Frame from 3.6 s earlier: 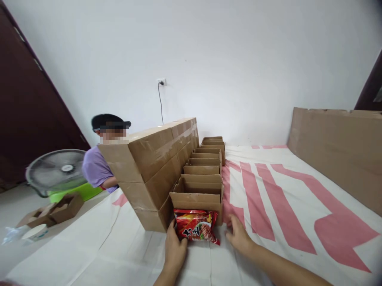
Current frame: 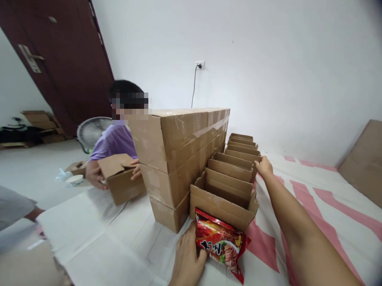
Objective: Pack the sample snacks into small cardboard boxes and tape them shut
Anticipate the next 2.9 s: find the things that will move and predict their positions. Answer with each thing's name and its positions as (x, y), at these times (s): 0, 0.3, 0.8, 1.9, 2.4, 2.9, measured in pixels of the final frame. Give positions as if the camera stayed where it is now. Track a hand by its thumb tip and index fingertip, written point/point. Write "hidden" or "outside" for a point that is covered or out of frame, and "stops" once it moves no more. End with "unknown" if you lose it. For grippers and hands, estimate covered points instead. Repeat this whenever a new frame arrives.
open cardboard box: (223, 200) (223, 200) (223, 200) (223, 200) (227, 199) (234, 182)
open cardboard box: (230, 167) (232, 167) (241, 171) stops
left hand: (200, 248)/(199, 223) (199, 248)/(199, 223) (198, 247)/(199, 223) (196, 243)/(193, 221) (196, 245)/(197, 227) (202, 249)/(201, 248)
right hand: (255, 158)/(258, 156) (251, 169)/(251, 165) (260, 169)/(261, 167) unknown

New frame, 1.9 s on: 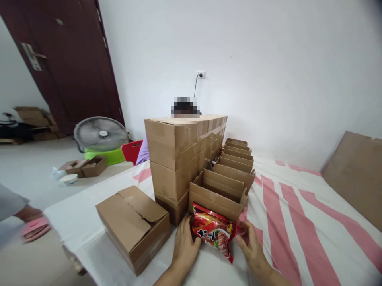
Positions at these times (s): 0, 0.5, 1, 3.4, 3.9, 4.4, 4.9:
open cardboard box: (217, 197) (222, 196) (230, 182) stops
red noodle packet: (213, 230) (216, 229) (221, 232) (222, 206) stops
small cardboard box with taped flaps: (134, 226) (134, 226) (134, 226) (139, 240) outside (235, 279) outside
left hand: (193, 235)/(191, 216) (194, 236)/(195, 221) (199, 239)/(198, 237) unknown

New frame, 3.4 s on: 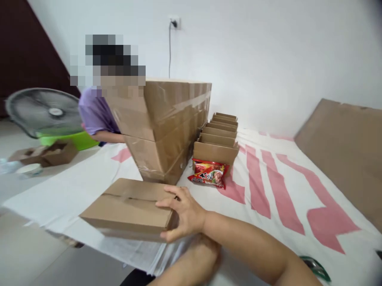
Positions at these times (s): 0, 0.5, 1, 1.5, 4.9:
small cardboard box with taped flaps: (131, 210) (226, 231) (223, 223) (241, 234) (262, 255)
green utility knife: (314, 269) (314, 269) (296, 270) outside hidden
right hand: (161, 243)/(157, 205) (268, 277)/(261, 219) (305, 278)/(293, 261) outside unknown

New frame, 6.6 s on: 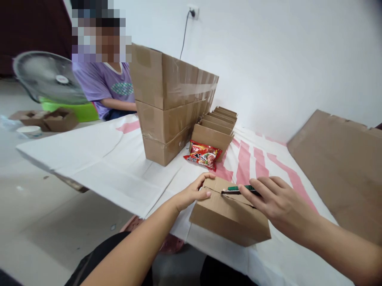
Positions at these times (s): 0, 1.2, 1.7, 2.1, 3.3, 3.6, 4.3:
green utility knife: (244, 190) (286, 246) stops
right hand: (258, 195)/(244, 188) (274, 199)/(265, 195) (227, 190)/(224, 192) (233, 193)/(231, 197) (276, 256)/(282, 259) (276, 271)/(275, 262) (276, 272)/(279, 270)

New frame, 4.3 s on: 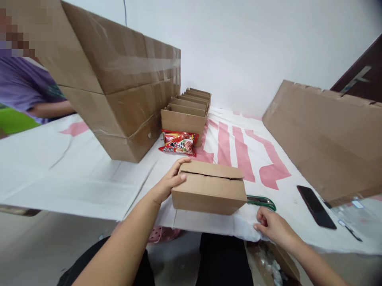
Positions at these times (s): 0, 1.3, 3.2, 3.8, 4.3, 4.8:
small cardboard box with taped flaps: (209, 187) (213, 193) (220, 189) (214, 188) (217, 189) (192, 182)
purple tissue pack: hidden (205, 190) (205, 190) (206, 191) (206, 192) (219, 164)
left hand: (187, 175)/(190, 160) (195, 191)/(202, 187) (193, 202)/(186, 167) (192, 191)/(186, 162) (187, 185)/(184, 155) (156, 166)/(147, 143)
right hand: (257, 225)/(259, 223) (238, 216)/(233, 210) (218, 184)/(204, 179) unknown

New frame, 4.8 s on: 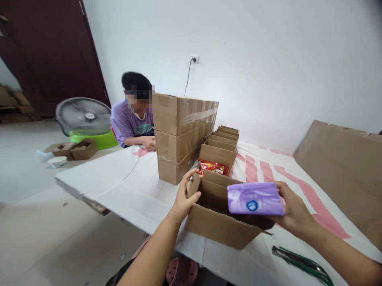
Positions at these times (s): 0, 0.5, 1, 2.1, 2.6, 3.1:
small cardboard box with taped flaps: (226, 212) (221, 209) (213, 196) (220, 196) stops
purple tissue pack: (255, 199) (267, 198) (268, 198) (227, 146) (234, 144) (273, 246)
left hand: (201, 191)/(196, 170) (194, 185)/(192, 172) (183, 177)/(178, 168) (226, 146)/(223, 142) (232, 144)/(227, 139) (252, 265)/(251, 218)
right hand: (264, 207)/(267, 186) (274, 196)/(268, 187) (273, 198)/(269, 190) (229, 141)/(228, 142) (236, 141)/(234, 141) (265, 267)/(260, 231)

